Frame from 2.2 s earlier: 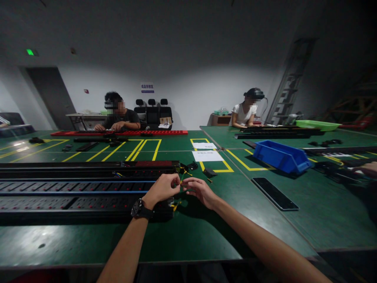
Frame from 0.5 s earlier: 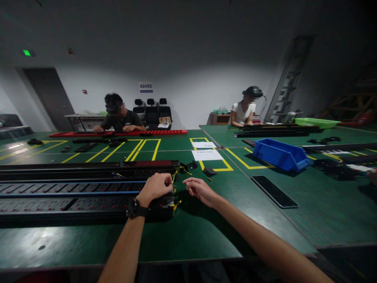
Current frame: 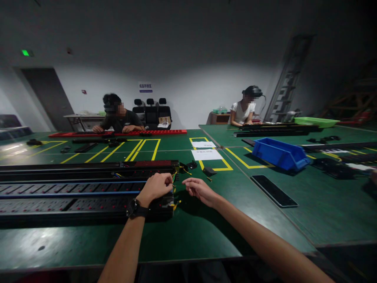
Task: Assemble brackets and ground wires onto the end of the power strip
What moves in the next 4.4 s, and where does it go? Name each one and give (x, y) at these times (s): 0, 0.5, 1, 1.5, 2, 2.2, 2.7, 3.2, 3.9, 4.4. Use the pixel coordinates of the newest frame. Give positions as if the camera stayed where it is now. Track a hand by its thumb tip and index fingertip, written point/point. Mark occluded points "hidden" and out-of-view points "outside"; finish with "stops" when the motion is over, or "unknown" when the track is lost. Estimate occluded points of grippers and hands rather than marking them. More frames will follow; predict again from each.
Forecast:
black plastic bracket: (209, 171) (209, 171) (209, 171) (209, 171) (209, 171) (209, 171) (209, 171) (207, 172) (180, 187) (180, 188)
right hand: (185, 185)/(183, 184) (185, 185)/(183, 185) (184, 186)/(182, 185) (184, 186)/(182, 185) (188, 181)/(186, 180) (207, 170)/(205, 168) (213, 168)/(214, 168) (212, 167)/(214, 165) (185, 191)/(180, 183) (183, 195)/(177, 185)

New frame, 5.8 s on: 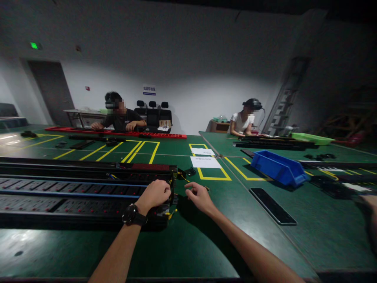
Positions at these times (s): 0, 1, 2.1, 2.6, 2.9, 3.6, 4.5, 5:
small brass terminal: (208, 189) (191, 188) stops

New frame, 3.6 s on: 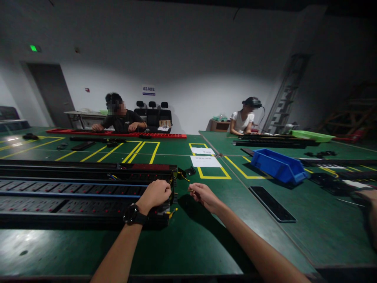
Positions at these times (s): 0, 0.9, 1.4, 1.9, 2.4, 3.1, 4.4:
small brass terminal: (190, 189) (190, 189) (190, 188) (189, 189) (178, 196) hidden hidden
left hand: (167, 189)/(168, 196) (167, 190)/(168, 196) (167, 189)/(167, 196) (167, 189)/(168, 196) (174, 189)/(179, 192) (180, 201)/(178, 204) (168, 204)/(167, 207)
right hand: (188, 185)/(190, 190) (188, 185)/(190, 191) (188, 186)/(189, 191) (188, 185)/(190, 191) (178, 198)/(178, 199) (178, 206)/(176, 191) (176, 211)/(175, 210)

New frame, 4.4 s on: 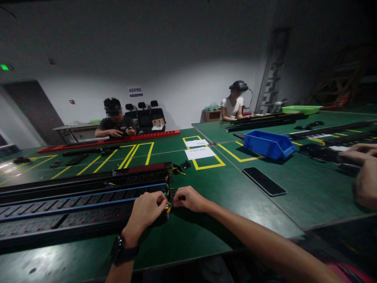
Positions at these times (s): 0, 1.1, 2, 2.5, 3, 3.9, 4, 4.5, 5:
black plastic bracket: (186, 165) (186, 165) (198, 172) (202, 178) (206, 180) (183, 202) (181, 203) stops
left hand: (164, 200)/(164, 203) (168, 207)/(169, 208) stops
right hand: (174, 206)/(173, 205) (177, 201)/(179, 198) (200, 167)/(200, 168) (205, 173)/(206, 174) (206, 184)/(208, 179) (180, 209)/(179, 205) (179, 209)/(178, 206) (176, 206)/(179, 202) (176, 207)/(176, 201)

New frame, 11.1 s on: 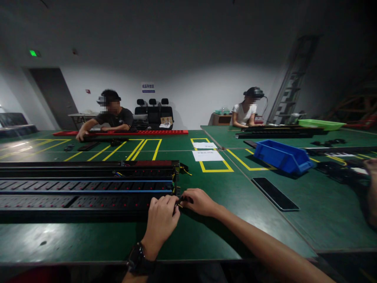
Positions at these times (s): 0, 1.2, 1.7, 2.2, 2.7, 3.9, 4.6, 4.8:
black plastic bracket: (184, 201) (184, 201) (184, 201) (184, 201) (185, 201) (178, 212) stops
black plastic bracket: (183, 168) (183, 168) (183, 168) (183, 168) (183, 168) (195, 165) (199, 167) (199, 167)
left hand: (175, 206)/(179, 202) (175, 206)/(178, 202) (175, 206)/(179, 202) (175, 206)/(179, 202) (175, 206)/(179, 201) (162, 177)/(163, 178) (161, 180)/(164, 181) (164, 179)/(166, 180)
right hand: (183, 204)/(183, 203) (182, 204)/(183, 202) (183, 204)/(183, 203) (183, 204)/(183, 203) (183, 204)/(184, 203) (198, 164)/(196, 167) (184, 174)/(184, 177) (195, 174)/(196, 179)

